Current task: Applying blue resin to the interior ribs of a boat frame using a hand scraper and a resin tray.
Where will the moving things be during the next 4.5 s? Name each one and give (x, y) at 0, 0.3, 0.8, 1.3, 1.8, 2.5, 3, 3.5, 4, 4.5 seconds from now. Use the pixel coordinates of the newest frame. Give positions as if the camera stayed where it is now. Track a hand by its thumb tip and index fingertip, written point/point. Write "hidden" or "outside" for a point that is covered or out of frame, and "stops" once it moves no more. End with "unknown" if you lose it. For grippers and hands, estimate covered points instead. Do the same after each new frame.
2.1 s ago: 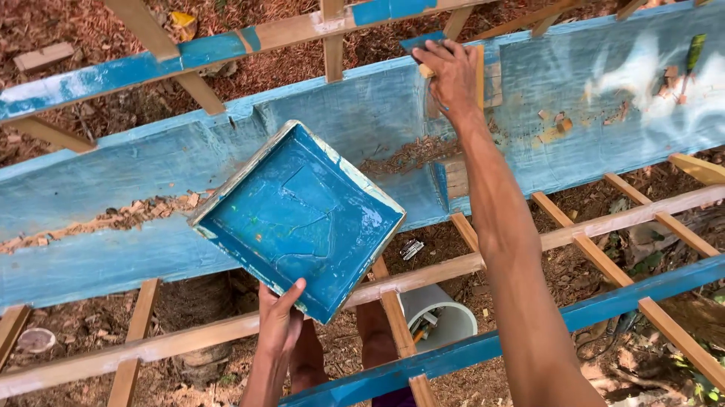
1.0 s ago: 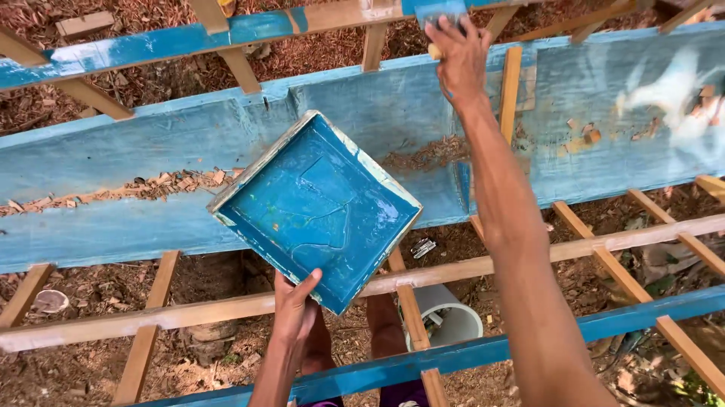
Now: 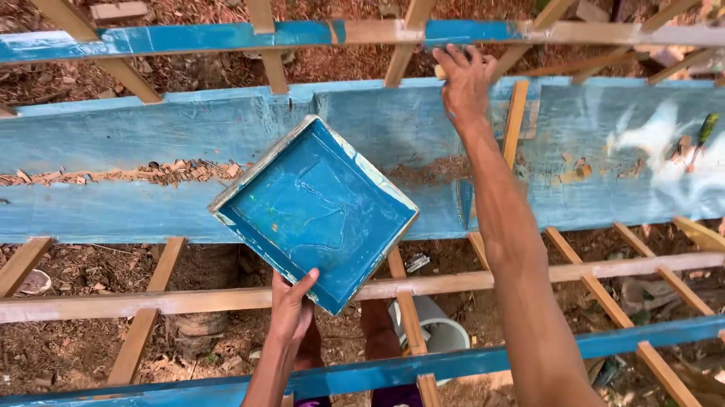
square blue resin tray: (314, 213) (311, 211) (299, 208) (283, 184) (279, 177) (309, 184) (296, 188) (287, 195) (284, 205) (275, 203)
wooden-handled metal scraper: (453, 58) (444, 61) (383, 60) (367, 75) (335, 137) (376, 161) (382, 48) (383, 54) (379, 43) (383, 56)
left hand: (317, 272)/(290, 245) (313, 271)/(286, 242) (302, 267)/(274, 240) (289, 246)/(262, 218) (304, 246)/(272, 218) (318, 242)/(289, 209) (302, 243)/(277, 216) (291, 252)/(265, 225) (289, 254)/(261, 228) (278, 252)/(253, 228)
right hand: (448, 73)/(437, 44) (442, 86)/(425, 57) (383, 82)/(363, 47) (385, 97)/(356, 66) (342, 152)/(333, 129) (372, 170)/(368, 138) (390, 61)/(364, 32) (381, 77)/(365, 49) (387, 65)/(361, 29) (383, 71)/(364, 45)

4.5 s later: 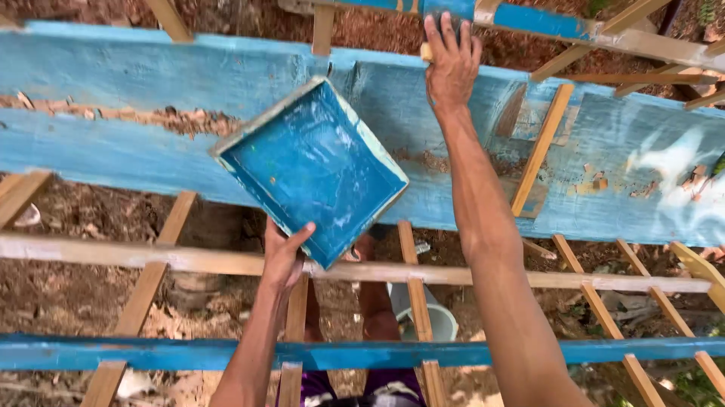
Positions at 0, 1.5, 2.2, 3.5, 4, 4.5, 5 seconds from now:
square blue resin tray: (312, 171) (301, 174) (291, 177) (299, 166) (313, 151) (316, 147) (307, 158)
wooden-handled metal scraper: (446, 29) (429, 18) (413, 19) (418, 19) (446, 3) (431, 54) (431, 8)
left hand: (312, 223)/(283, 193) (303, 232)/(273, 202) (293, 235)/(263, 204) (302, 217)/(266, 196) (314, 191)/(289, 166) (317, 193)/(288, 168) (307, 218)/(272, 184)
right hand: (440, 47)/(431, 14) (425, 53)/(409, 13) (402, 59)/(393, 11) (411, 52)/(398, 9) (444, 15)/outside (423, 87)/(412, 47) (428, 29)/outside

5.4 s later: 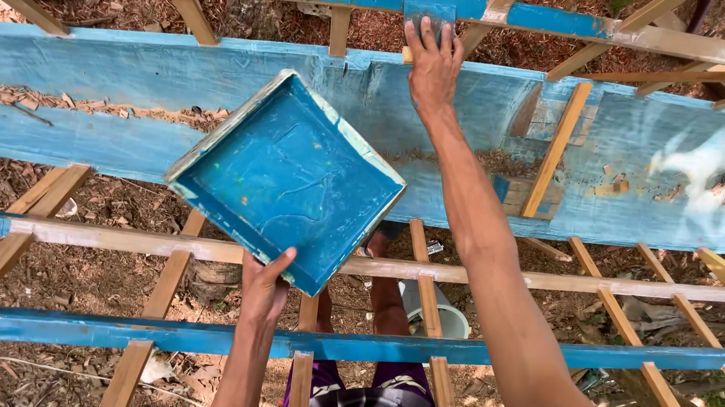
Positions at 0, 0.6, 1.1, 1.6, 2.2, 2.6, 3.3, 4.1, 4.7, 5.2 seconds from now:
square blue resin tray: (287, 181) (254, 226) (248, 239) (252, 243) (258, 239) (261, 240) (274, 235) (301, 230) (299, 235) (308, 220)
wooden-handled metal scraper: (428, 31) (417, 15) (423, 48) (457, 25) (468, 22) (458, 49) (502, 48) (500, 50) (501, 55) (490, 56)
left hand: (294, 250)/(262, 217) (270, 304)/(236, 271) (264, 319)/(229, 285) (265, 319)/(235, 294) (271, 315)/(240, 294) (274, 313)/(236, 284) (287, 309)/(248, 281) (311, 303)/(273, 271) (309, 308)/(269, 275) (316, 290)/(287, 257)
right hand: (421, 60)/(412, 20) (424, 37)/outside (419, 77)/(407, 38) (449, 41)/(438, 8) (464, 42)/(451, 1) (459, 68)/(444, 38) (498, 70)/(490, 31) (494, 67)/(490, 29) (494, 71)/(490, 32) (491, 72)/(484, 38)

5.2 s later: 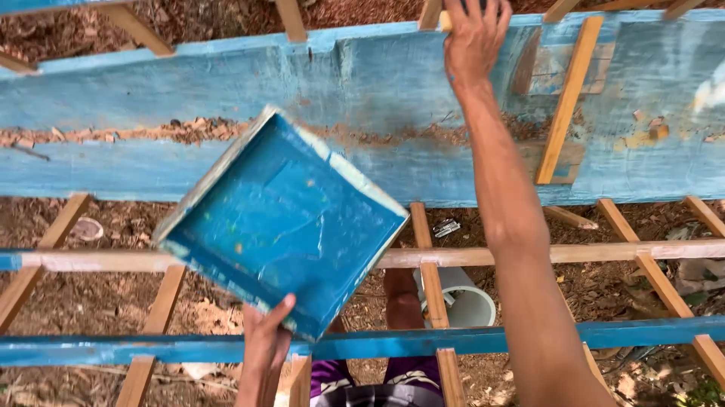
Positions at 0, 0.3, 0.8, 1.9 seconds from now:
square blue resin tray: (282, 224) (303, 161) (329, 161) (343, 162)
wooden-handled metal scraper: (459, 10) (424, 110) (401, 128) (521, 47)
left hand: (294, 296)/(269, 263) (315, 247)/(285, 208) (343, 248)/(318, 208) (354, 236)/(324, 200)
right hand: (465, 29)/outside (418, 119)/(424, 82) (407, 137)/(403, 104) (522, 56)/(538, 25)

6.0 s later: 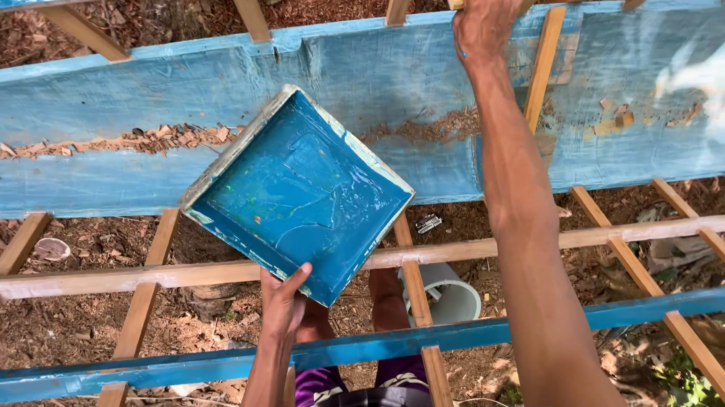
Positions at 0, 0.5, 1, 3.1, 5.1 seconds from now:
square blue resin tray: (297, 196) (296, 199) (296, 196) (293, 202) (292, 213)
wooden-handled metal scraper: (462, 3) (463, 2) (464, 1) outside hidden

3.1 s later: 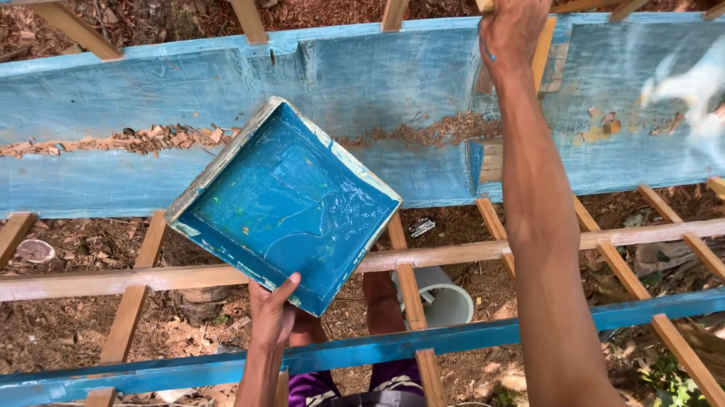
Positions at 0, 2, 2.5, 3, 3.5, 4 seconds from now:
wooden-handled metal scraper: (489, 5) hidden (444, 20) (428, 25) (453, 24) (479, 22)

